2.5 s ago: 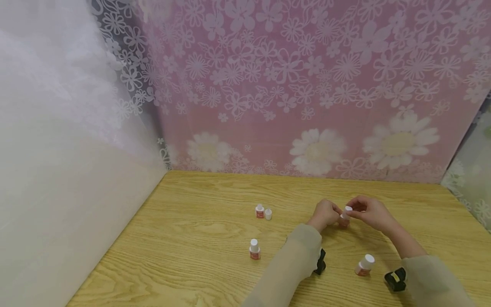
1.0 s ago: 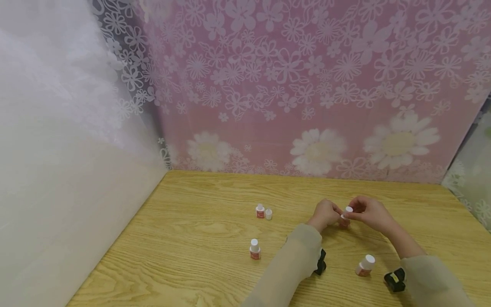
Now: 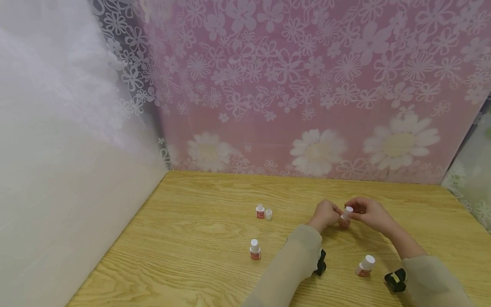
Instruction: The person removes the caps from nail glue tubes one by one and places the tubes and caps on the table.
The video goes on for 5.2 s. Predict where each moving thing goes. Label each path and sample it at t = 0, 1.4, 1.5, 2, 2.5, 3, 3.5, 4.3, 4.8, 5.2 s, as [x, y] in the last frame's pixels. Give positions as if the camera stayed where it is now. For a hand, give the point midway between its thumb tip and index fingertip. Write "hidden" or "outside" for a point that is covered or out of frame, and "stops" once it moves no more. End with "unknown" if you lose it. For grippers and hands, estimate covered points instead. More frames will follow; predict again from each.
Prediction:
right hand: [350, 209] [349, 209] [348, 208] [350, 211] [350, 209] [353, 204] [354, 200] stops

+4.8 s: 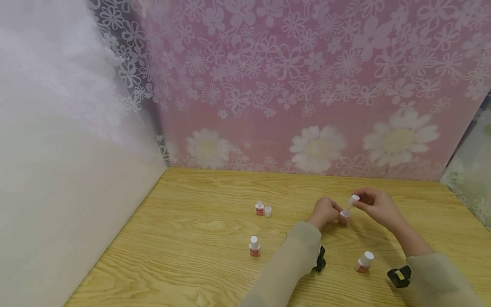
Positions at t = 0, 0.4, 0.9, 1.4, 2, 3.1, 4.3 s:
white glue cap with brush: [354, 200] [354, 200] [354, 200] [354, 199] [359, 197] [364, 196] [364, 196]
right hand: [356, 198] [356, 198] [356, 198] [356, 198] [362, 194] [370, 198] [370, 200]

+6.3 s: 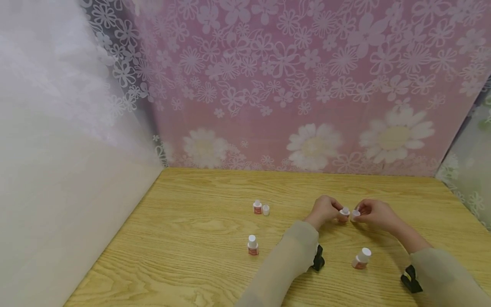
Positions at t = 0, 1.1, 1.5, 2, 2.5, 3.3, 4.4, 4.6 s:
left hand: [350, 215] [350, 213] [349, 207] [351, 209] [346, 219] [307, 221] [262, 222] [258, 225]
right hand: [357, 216] [355, 216] [360, 209] [365, 210] [357, 213] [319, 219] [279, 221] [273, 223]

